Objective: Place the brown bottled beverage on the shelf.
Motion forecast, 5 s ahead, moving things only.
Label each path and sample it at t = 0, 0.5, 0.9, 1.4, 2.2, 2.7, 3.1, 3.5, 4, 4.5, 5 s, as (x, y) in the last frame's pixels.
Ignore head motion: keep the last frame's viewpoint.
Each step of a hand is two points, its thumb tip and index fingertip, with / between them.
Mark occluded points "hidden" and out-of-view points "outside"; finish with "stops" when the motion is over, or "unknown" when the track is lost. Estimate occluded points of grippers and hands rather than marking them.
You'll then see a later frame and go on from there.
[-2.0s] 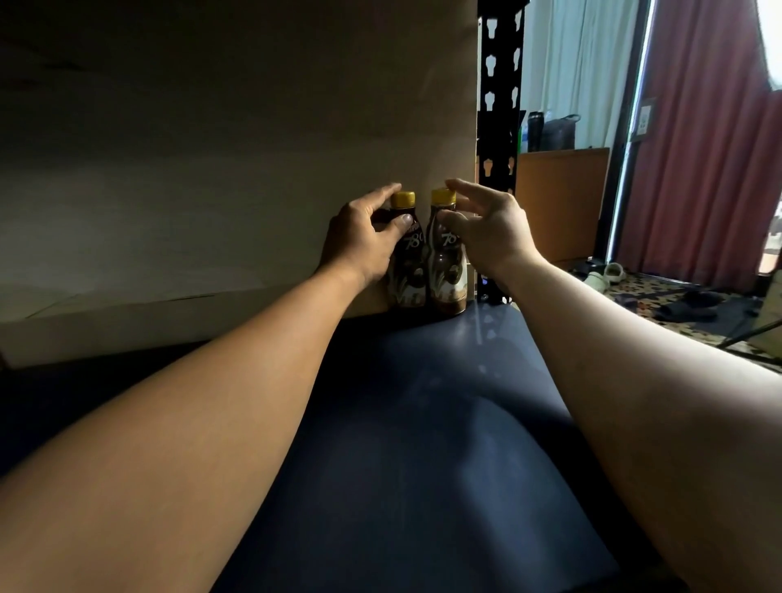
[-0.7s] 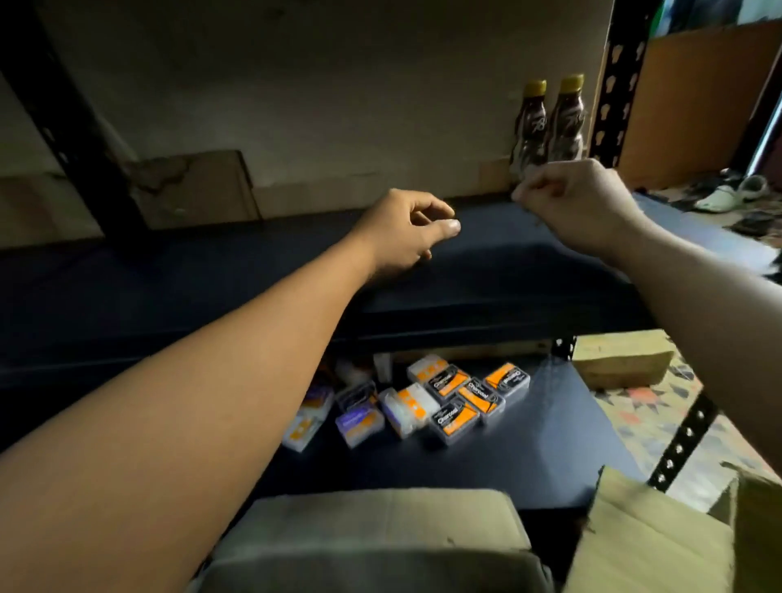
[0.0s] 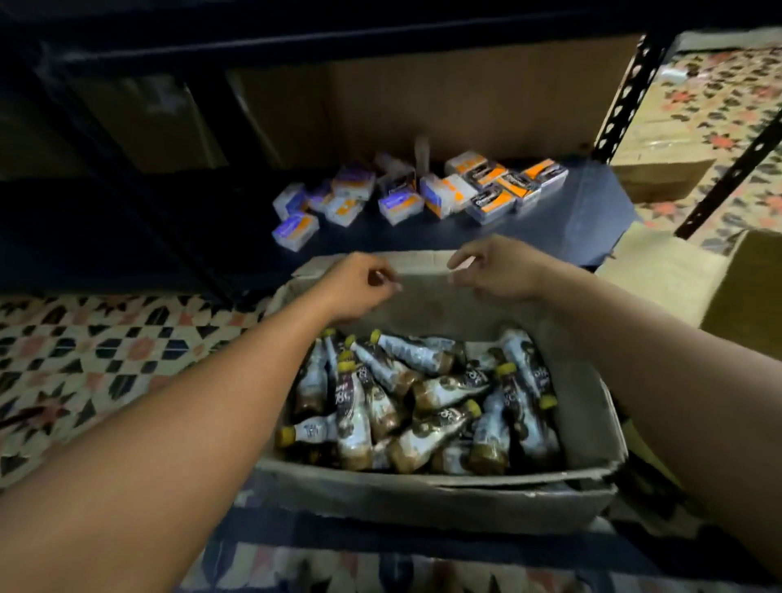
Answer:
brown coffee bottle with yellow cap: (352, 418) (355, 425) (357, 391) (383, 329) (403, 328) (408, 313) (420, 198) outside outside outside outside
brown coffee bottle with yellow cap: (450, 390) (450, 390) (444, 391) (444, 381) (439, 368) (452, 324) (480, 190) outside outside outside outside
left hand: (398, 287)/(397, 285) (370, 376)/(364, 372) (369, 358)/(371, 339) (386, 305)/(379, 287) (407, 301)/(393, 285) (417, 275)/(406, 254) (443, 121)/(419, 122) outside outside outside outside
right hand: (447, 276)/(449, 275) (442, 366)/(441, 357) (471, 391)/(460, 364) (461, 381)/(458, 354) (439, 340)/(444, 318) (448, 286)/(460, 271) (468, 130)/(490, 108) outside outside outside outside

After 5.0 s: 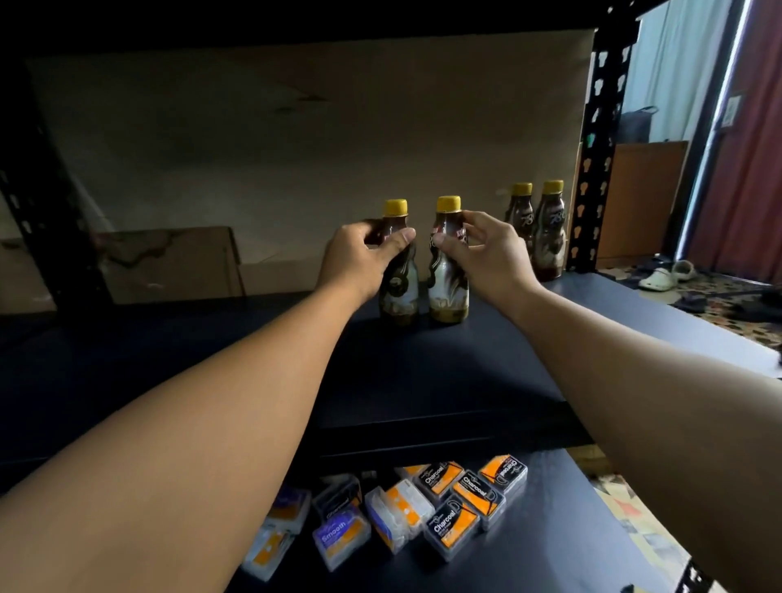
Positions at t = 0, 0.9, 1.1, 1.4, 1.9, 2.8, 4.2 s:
brown coffee bottle with yellow cap: (397, 264) (395, 239) stops
brown coffee bottle with yellow cap: (448, 262) (427, 240) stops
left hand: (412, 228)/(400, 235) (405, 213)/(393, 214) (402, 209)/(378, 179) (398, 215)/(384, 182) (397, 213)/(386, 182) (395, 215)/(385, 182) (396, 224)/(377, 183)
right hand: (434, 236)/(448, 216) (414, 223)/(424, 211) (425, 212)/(435, 177) (429, 218)/(429, 187) (428, 213)/(429, 182) (424, 214)/(420, 183) (421, 231)/(430, 184)

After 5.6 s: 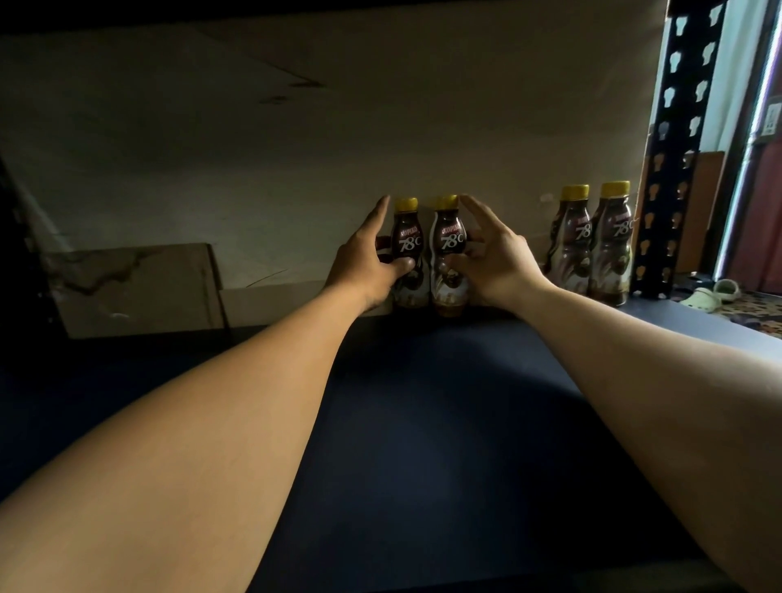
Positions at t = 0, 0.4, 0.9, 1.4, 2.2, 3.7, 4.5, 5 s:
brown coffee bottle with yellow cap: (409, 256) (410, 254) (410, 255) (404, 256) (371, 235) stops
left hand: (410, 262)/(381, 191) (408, 257)/(392, 190) (408, 262)/(387, 196) (405, 265)/(378, 198) (375, 263)/(354, 230) outside outside outside
right hand: (448, 260)/(462, 195) (450, 257)/(457, 192) (452, 259)/(458, 197) (443, 260)/(454, 203) (463, 258)/(478, 218) outside outside outside

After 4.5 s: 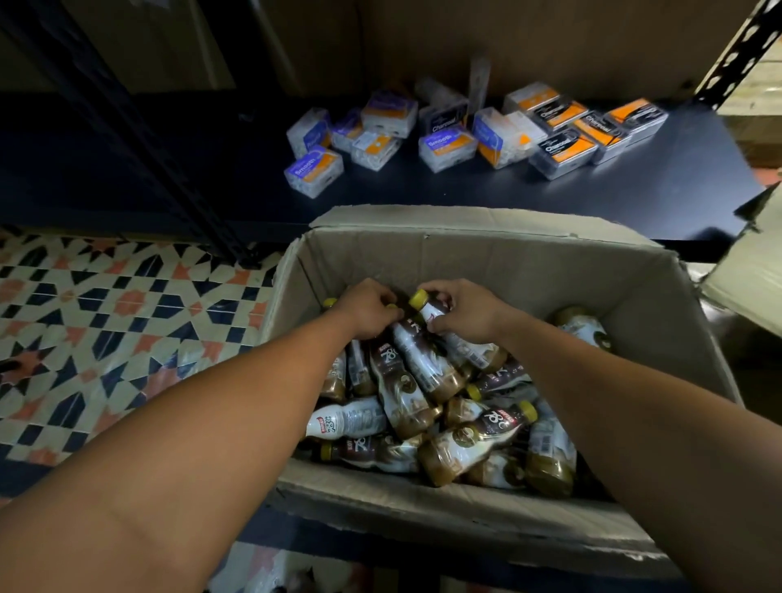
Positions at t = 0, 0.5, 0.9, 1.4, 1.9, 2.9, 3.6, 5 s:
brown coffee bottle with yellow cap: (426, 361) (439, 354) (442, 347) (450, 359) (469, 282) hidden outside outside
brown coffee bottle with yellow cap: (462, 339) (489, 329) (501, 323) (504, 328) (520, 291) hidden outside outside
left hand: (401, 311)/(397, 306) (425, 309)/(430, 287) (455, 314)/(460, 286) (463, 320)/(470, 292) (484, 244)/(481, 209) unknown
right hand: (433, 326)/(421, 290) (467, 299)/(466, 269) (494, 292)/(496, 267) (495, 296)/(496, 267) (515, 256)/(523, 222) unknown

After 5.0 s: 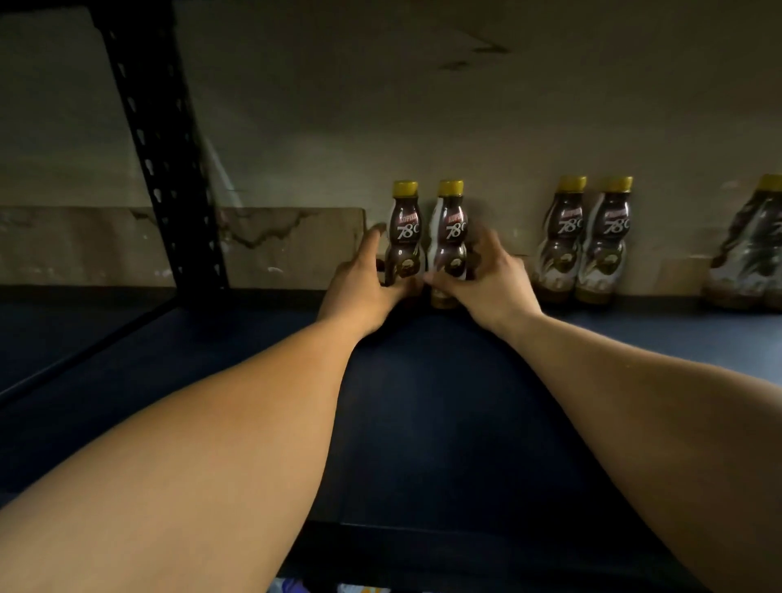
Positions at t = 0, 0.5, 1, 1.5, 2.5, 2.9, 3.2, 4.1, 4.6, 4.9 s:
brown coffee bottle with yellow cap: (404, 242) (402, 241) (391, 239) stops
brown coffee bottle with yellow cap: (448, 243) (444, 242) (431, 241) stops
left hand: (423, 277)/(387, 225) (411, 278)/(388, 202) (399, 270)/(379, 198) (400, 272)/(364, 206) (399, 273)/(369, 218) (399, 271)/(375, 219) (398, 273)/(378, 229) (399, 272)/(378, 232) (399, 273)/(375, 209) (397, 273)/(373, 207)
right hand: (427, 276)/(463, 220) (439, 280)/(461, 197) (422, 282)/(450, 199) (420, 278)/(453, 202) (421, 269)/(456, 220) (425, 272)/(458, 220) (424, 269)/(452, 220) (417, 275)/(448, 232) (421, 275)/(446, 215) (424, 274)/(447, 205)

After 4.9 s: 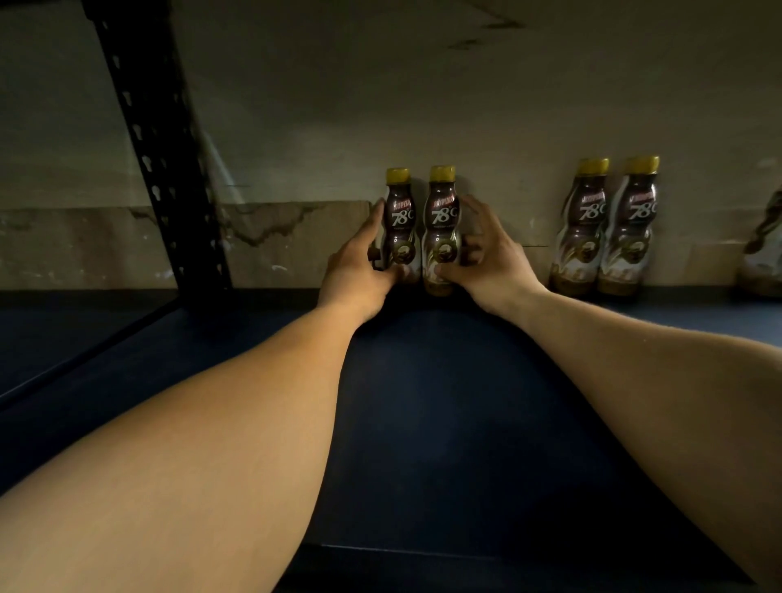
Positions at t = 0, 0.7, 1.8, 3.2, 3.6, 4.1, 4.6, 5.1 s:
brown coffee bottle with yellow cap: (401, 229) (401, 229) (403, 228) (410, 272) (410, 272) hidden hidden hidden
brown coffee bottle with yellow cap: (441, 230) (441, 230) (443, 229) (457, 275) (457, 275) hidden hidden hidden
left hand: (407, 267)/(381, 199) (405, 266)/(381, 199) (409, 269)/(385, 198) (540, 507)/(507, 459) outside outside outside outside
right hand: (435, 267)/(459, 194) (436, 267)/(458, 197) (440, 266)/(461, 197) (554, 514)/(558, 475) outside outside outside outside

